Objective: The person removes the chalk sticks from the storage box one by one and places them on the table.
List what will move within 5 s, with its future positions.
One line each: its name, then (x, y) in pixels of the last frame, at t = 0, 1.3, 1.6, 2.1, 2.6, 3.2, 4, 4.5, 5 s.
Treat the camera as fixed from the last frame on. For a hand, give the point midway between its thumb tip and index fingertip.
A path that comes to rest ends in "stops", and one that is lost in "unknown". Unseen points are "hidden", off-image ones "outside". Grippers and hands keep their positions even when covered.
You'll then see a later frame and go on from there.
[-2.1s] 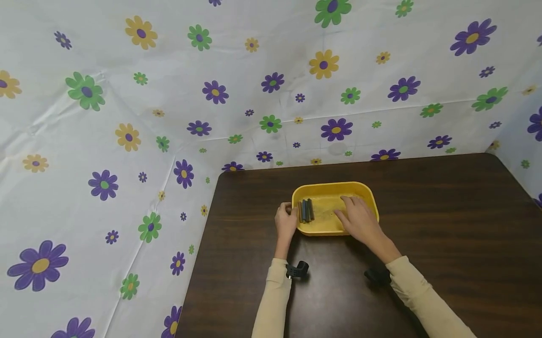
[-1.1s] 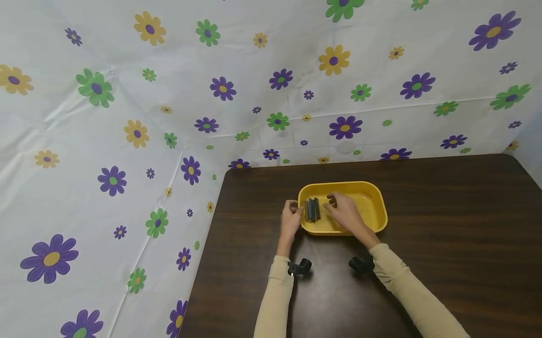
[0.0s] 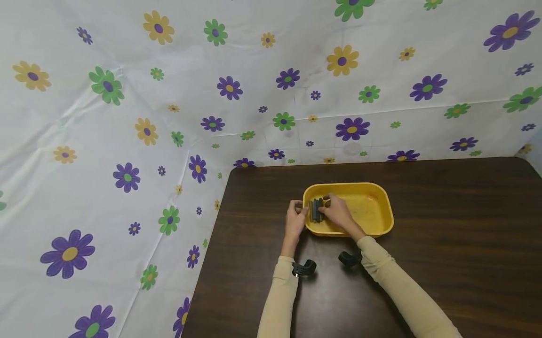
dark green chalk stick: (322, 208) (322, 208) (322, 208) (325, 207) (331, 203) (347, 197) (371, 194) (385, 194) (401, 197)
right hand: (322, 205) (322, 204) (323, 205) (325, 203) (329, 199) (346, 192) (373, 188) (388, 185) (403, 190)

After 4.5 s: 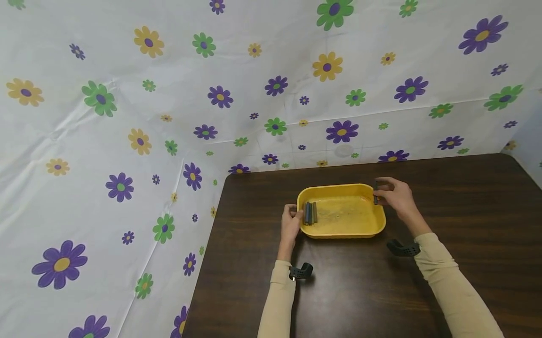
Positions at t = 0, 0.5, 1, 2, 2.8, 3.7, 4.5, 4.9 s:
dark green chalk stick: (375, 193) (391, 197) (396, 201) (400, 204) (402, 203) hidden hidden hidden
right hand: (378, 185) (393, 190) (401, 195) (404, 202) (406, 204) (404, 198) (390, 184) (379, 183)

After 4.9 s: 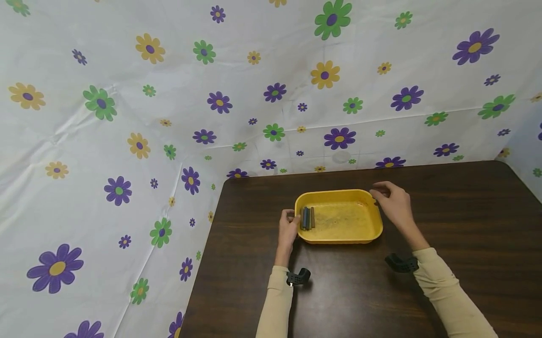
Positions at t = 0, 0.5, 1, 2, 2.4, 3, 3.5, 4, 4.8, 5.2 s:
right hand: (376, 189) (360, 192) (347, 195) (328, 202) (322, 204) (316, 206) (314, 207) (315, 207) (310, 212) (310, 213)

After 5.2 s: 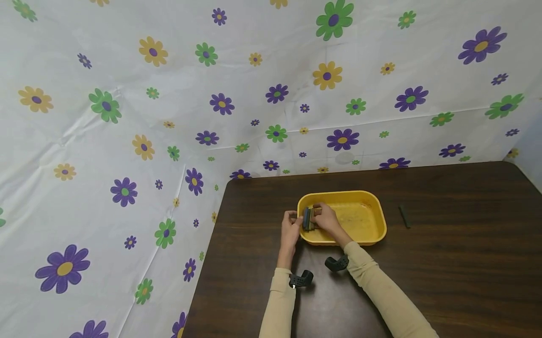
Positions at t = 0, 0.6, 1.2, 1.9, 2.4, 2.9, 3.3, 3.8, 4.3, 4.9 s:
brown chalk stick: (314, 218) (315, 217) (317, 214) (325, 209) (333, 207) (341, 205) (346, 204) (355, 204) (361, 204) (377, 201)
olive green chalk stick: hidden hidden hidden (325, 214) (334, 214) (346, 218) stops
right hand: (313, 214) (314, 213) (316, 210) (325, 205) (334, 202) (342, 200) (347, 199) (357, 198) (364, 195) (379, 194)

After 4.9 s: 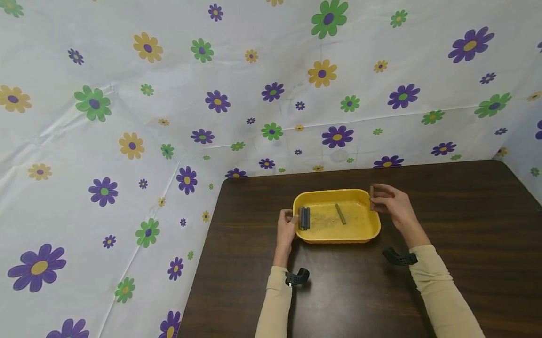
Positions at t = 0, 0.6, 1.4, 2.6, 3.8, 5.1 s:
brown chalk stick: (372, 198) (385, 201) (400, 207) (402, 213) stops
right hand: (373, 191) (388, 195) (405, 201) (408, 210) (413, 205) (382, 187)

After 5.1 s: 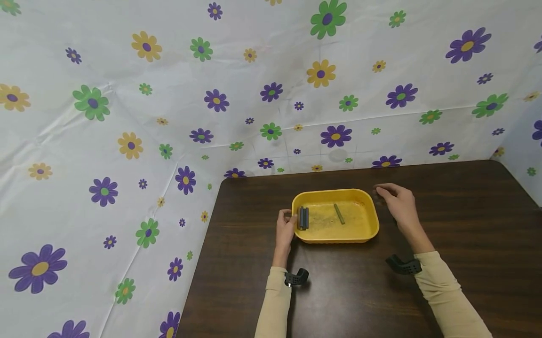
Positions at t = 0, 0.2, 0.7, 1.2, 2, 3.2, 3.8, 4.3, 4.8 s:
right hand: (381, 187) (372, 188) (355, 190) (343, 194) (332, 199) (337, 206) (339, 207) (338, 209) (333, 209)

